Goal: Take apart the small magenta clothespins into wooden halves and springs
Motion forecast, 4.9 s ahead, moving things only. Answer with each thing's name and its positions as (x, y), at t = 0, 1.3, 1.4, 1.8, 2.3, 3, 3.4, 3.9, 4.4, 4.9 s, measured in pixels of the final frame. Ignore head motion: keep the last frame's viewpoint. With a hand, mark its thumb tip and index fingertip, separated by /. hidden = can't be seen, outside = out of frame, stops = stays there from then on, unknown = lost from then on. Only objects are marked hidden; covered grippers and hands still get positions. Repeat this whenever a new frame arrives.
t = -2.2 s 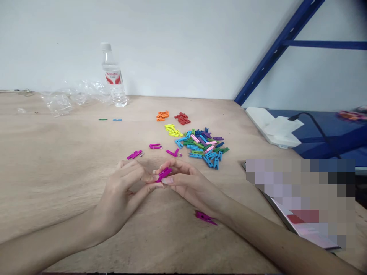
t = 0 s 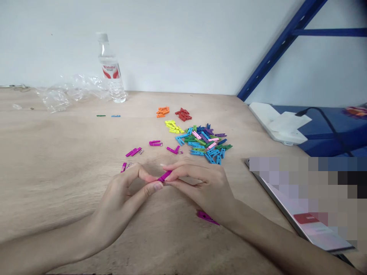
magenta clothespin: (165, 176) (163, 180) (162, 178) (162, 177) (162, 178) (161, 183) (160, 185) (161, 193) (161, 191) (164, 189)
left hand: (156, 182)/(154, 187) (155, 177)/(162, 174) (155, 179)/(163, 175) (155, 178)/(164, 170) (153, 179)/(159, 175) (157, 186)/(154, 192) (154, 187)/(151, 194) (157, 192)/(149, 200) (163, 192)/(149, 200) (164, 187)/(157, 188)
right hand: (168, 177)/(167, 182) (158, 189)/(163, 174) (158, 190)/(162, 177) (161, 183)/(156, 183) (160, 186)/(162, 170) (161, 192)/(154, 175) (161, 189)/(161, 183) (161, 183)/(162, 184) (162, 179)/(172, 180) (162, 175)/(175, 174)

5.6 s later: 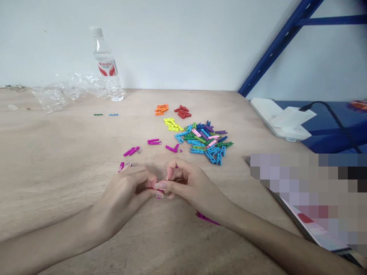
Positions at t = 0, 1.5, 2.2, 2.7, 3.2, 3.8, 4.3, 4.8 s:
magenta clothespin: (159, 191) (159, 176) (166, 180) (165, 184) (166, 190) (163, 185) (160, 182) (164, 184)
left hand: (159, 187)/(156, 193) (158, 176)/(160, 184) (159, 182)/(159, 194) (164, 191)/(159, 201) (166, 195)/(162, 202) (164, 191)/(157, 199) (164, 185)/(155, 196) (165, 186)/(157, 204)
right hand: (160, 183)/(171, 181) (160, 186)/(167, 190) (166, 191)/(180, 192) (174, 178)/(187, 185) (170, 171)/(181, 179) (170, 171)/(175, 182) (164, 189)/(168, 193) (166, 192)/(167, 192)

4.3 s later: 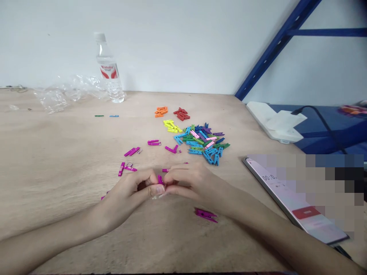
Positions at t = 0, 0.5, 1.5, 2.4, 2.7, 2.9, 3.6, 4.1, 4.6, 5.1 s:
magenta clothespin: (161, 181) (164, 183) (172, 211) (168, 198) (159, 178) (157, 174) (168, 200) (168, 201) (166, 183) (168, 192)
magenta clothespin half: (166, 170) (166, 170) (166, 170) (166, 170) (166, 170) (166, 170) (166, 170) (173, 167) (174, 166) (176, 165)
left hand: (164, 183)/(155, 195) (165, 185)/(157, 202) (173, 214)/(165, 226) (167, 203)/(162, 212) (159, 184)/(152, 196) (156, 179)/(153, 186) (168, 205)/(170, 203) (167, 206)/(169, 203) (162, 185)/(165, 205) (164, 193)/(165, 197)
right hand: (164, 187)/(168, 191) (166, 190)/(166, 190) (180, 216)/(179, 226) (207, 205)/(202, 201) (219, 199)/(210, 195) (209, 185)/(202, 184) (174, 165)/(172, 164) (177, 164)/(176, 165) (171, 181)/(163, 173) (167, 181)/(172, 186)

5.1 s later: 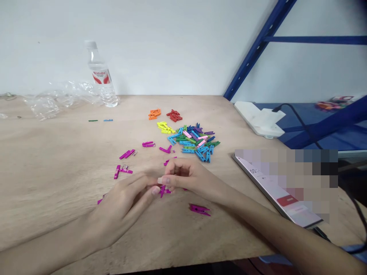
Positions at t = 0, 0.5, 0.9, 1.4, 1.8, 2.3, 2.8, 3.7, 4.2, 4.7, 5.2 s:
magenta clothespin: (162, 190) (166, 200) (169, 204) (168, 213) (166, 212) (201, 173) (172, 194) (191, 184) (194, 183) (159, 202) (134, 258)
magenta clothespin: (189, 187) (189, 187) (189, 187) (189, 187) (189, 187) (189, 187) (196, 194) (209, 208) (208, 210) (208, 205) (184, 184)
magenta clothespin: (200, 209) (200, 209) (200, 209) (200, 209) (200, 209) (200, 209) (200, 209) (225, 219) (224, 223) (219, 215) (191, 192)
left hand: (159, 191)/(160, 195) (165, 197)/(166, 208) (165, 199)/(166, 213) (158, 209)/(159, 222) (157, 207)/(158, 220) (149, 183)/(148, 190) (154, 187)/(157, 186) (193, 182)/(194, 184) (196, 179)/(195, 183) (159, 199)/(161, 202) (117, 262)/(138, 255)
right hand: (161, 179)/(166, 184) (159, 183)/(167, 198) (159, 183)/(172, 201) (162, 191)/(179, 203) (161, 191)/(178, 202) (184, 151)/(201, 170) (164, 182)/(178, 189) (213, 223)/(194, 212) (213, 217)/(209, 212) (204, 207)/(207, 203) (181, 186)/(185, 182)

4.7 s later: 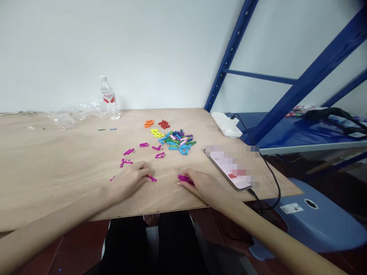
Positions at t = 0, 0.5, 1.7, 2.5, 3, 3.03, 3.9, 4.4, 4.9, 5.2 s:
magenta clothespin: (152, 179) (136, 208) (105, 204) (105, 205) (116, 195) stops
magenta clothespin: (183, 178) (168, 167) (165, 164) (165, 164) (165, 164) (165, 164) (159, 169) (145, 168) stops
magenta clothespin: (189, 182) (172, 170) (162, 166) (162, 166) (162, 166) (162, 166) (158, 170) hidden hidden hidden
magenta clothespin half: (128, 162) (128, 162) (120, 160) (117, 159) (117, 159) (117, 159) hidden hidden hidden hidden
bunch of magenta clothespin halves and springs: (115, 180) (115, 180) (115, 180) (110, 188) (116, 179) (117, 178) hidden hidden hidden hidden
left hand: (152, 176)/(154, 179) (126, 208)/(139, 206) (94, 210)/(103, 202) (93, 211)/(102, 202) (108, 195)/(118, 191) (109, 194)/(119, 190) (144, 167)/(145, 166) (142, 170)/(143, 171) (136, 164)/(143, 164) (135, 164)/(142, 164)
right hand: (181, 180)/(185, 180) (167, 169)/(171, 168) (119, 162)/(122, 163) (108, 193)/(110, 186) (121, 174)/(119, 171) (123, 171)/(121, 169) (160, 172)/(159, 170) (147, 171)/(147, 167) (144, 164)/(144, 166) (146, 164)/(147, 161)

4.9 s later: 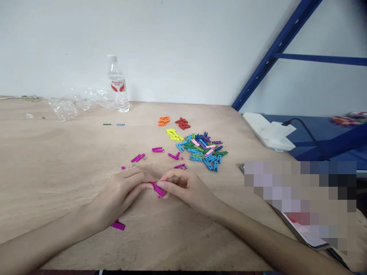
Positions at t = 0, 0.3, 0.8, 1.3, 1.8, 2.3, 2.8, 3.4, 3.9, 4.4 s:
magenta clothespin: (159, 189) (159, 190) (158, 191) (160, 192) (160, 192) (159, 187) (159, 183) (156, 183) (158, 186) (162, 187)
left hand: (146, 183)/(156, 183) (145, 184)/(155, 184) (146, 185)/(155, 187) (148, 188)/(160, 188) (151, 184)/(157, 187) (145, 194)/(158, 192) (151, 183)/(158, 178) (147, 181)/(146, 189) (151, 182)/(150, 191) (154, 186)/(157, 189)
right hand: (158, 187)/(158, 188) (161, 188)/(162, 182) (161, 190)/(169, 185) (168, 190)/(181, 197) (162, 190)/(180, 190) (167, 187)/(180, 194) (162, 181)/(172, 182) (162, 187)/(160, 186) (163, 192)/(161, 193) (184, 176)/(181, 177)

